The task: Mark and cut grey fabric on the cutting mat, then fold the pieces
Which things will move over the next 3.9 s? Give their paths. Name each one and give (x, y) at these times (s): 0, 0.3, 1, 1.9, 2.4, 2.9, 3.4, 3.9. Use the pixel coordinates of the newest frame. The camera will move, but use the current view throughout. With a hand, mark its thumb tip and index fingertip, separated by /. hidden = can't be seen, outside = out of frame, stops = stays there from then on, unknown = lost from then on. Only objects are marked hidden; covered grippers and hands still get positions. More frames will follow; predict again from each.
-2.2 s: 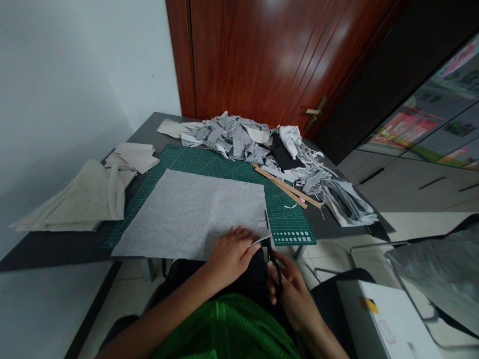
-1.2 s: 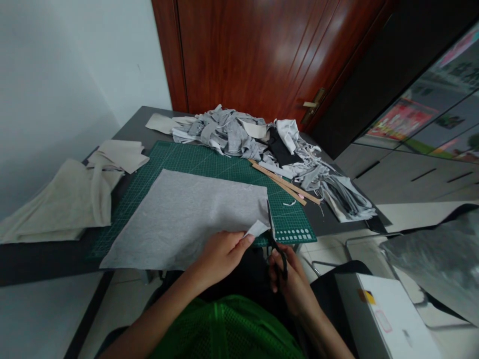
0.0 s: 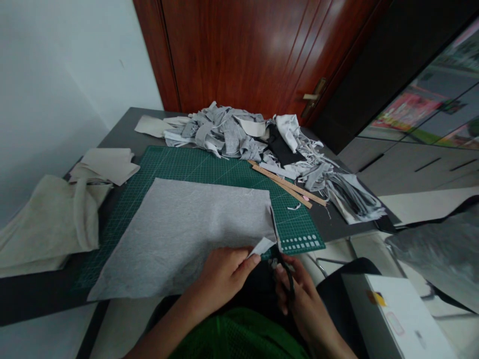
black scissors: (279, 255) (280, 255) (279, 248) (278, 239) (278, 238) (278, 238) (279, 238) (277, 228)
left hand: (259, 256)/(251, 274) (258, 256)/(253, 273) (252, 251)/(239, 271) stops
right hand: (279, 265)/(278, 258) (280, 269)/(279, 258) (286, 257)/(284, 256) (278, 243)/(276, 241) (278, 242)/(276, 241) (279, 245)/(277, 241) (281, 248)/(280, 242) (280, 232)/(280, 235)

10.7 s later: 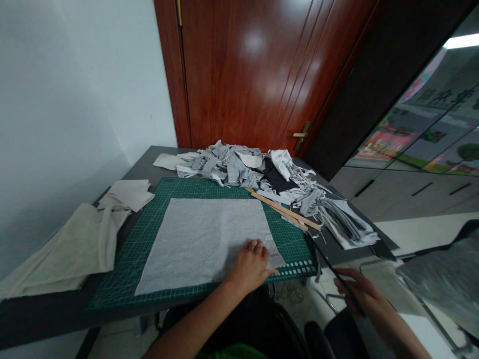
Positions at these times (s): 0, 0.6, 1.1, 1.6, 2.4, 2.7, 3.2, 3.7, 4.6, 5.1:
black scissors: (334, 270) (298, 247) (271, 258) (281, 279) (289, 269) (282, 299) (272, 322) (260, 350) (250, 349) (249, 352)
grey fabric sheet: (212, 239) (220, 242) (231, 241) (238, 237) (256, 230) (259, 235) stops
left hand: (277, 271)/(265, 254) (255, 296)/(237, 264) (250, 287)/(242, 265) (263, 279)/(251, 257) (228, 274)/(227, 248) (227, 263)/(231, 247) (230, 299)/(234, 284) (231, 297)/(231, 293) (228, 299)/(229, 295) (227, 300)/(229, 295)
right hand: (333, 278)/(334, 274) (308, 259)/(305, 250) (276, 264)/(275, 259) (295, 294)/(287, 283) (297, 278)/(295, 278) (302, 332)/(289, 308) unknown

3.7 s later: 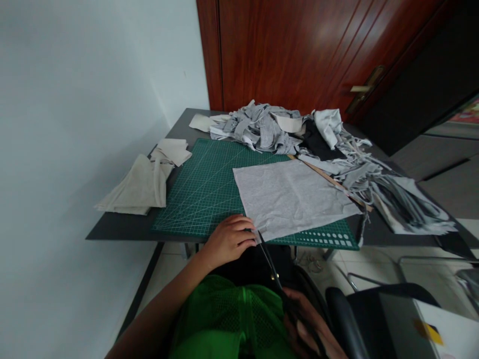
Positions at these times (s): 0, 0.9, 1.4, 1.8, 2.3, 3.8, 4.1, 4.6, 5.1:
black scissors: (280, 287) (272, 284) (271, 286) (271, 286) (270, 286) (270, 286) (271, 286) (270, 273) (266, 267)
left hand: (256, 243)/(257, 241) (253, 244)/(255, 242) (253, 245)/(255, 242) (253, 244)/(254, 243) (252, 245)/(254, 243) (252, 244)/(253, 227) (252, 242)/(253, 241) stops
right hand: (298, 322)/(278, 297) (279, 308)/(268, 289) (277, 309)/(269, 290) (277, 310)/(270, 291) (278, 318)/(267, 291) (275, 315)/(268, 292) (277, 312)/(270, 292) (280, 293)/(274, 281) (271, 287)/(267, 273)

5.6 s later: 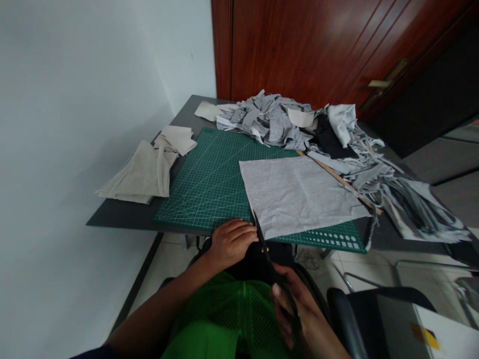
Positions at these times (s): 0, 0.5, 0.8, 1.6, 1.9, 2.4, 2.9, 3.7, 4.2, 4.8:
black scissors: (270, 264) (270, 267) (270, 267) (269, 267) (270, 269) (268, 255) (265, 247) stops
right hand: (275, 284)/(268, 270) (274, 287)/(266, 271) (274, 288)/(268, 271) (272, 289)/(267, 272) (273, 290)/(267, 274) (275, 271)/(269, 262) (269, 257)/(264, 249) (266, 260)/(263, 249) stops

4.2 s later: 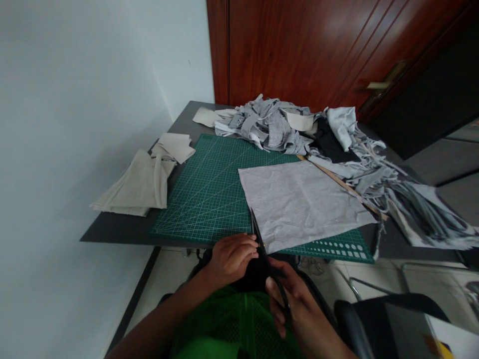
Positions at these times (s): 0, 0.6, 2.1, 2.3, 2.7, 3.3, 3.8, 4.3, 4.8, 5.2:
left hand: (255, 252)/(259, 254) (255, 252)/(259, 255) (246, 218)/(253, 217) (246, 222)/(253, 222) (249, 226)/(255, 225) (245, 226)/(257, 226) (247, 229)/(258, 228) stops
right hand: (269, 278)/(265, 263) (271, 280)/(266, 264) (283, 271)/(271, 260) (281, 269)/(269, 259) (285, 270)/(274, 261) (282, 271)/(274, 260) (282, 276)/(274, 265) (277, 269)/(270, 258) stops

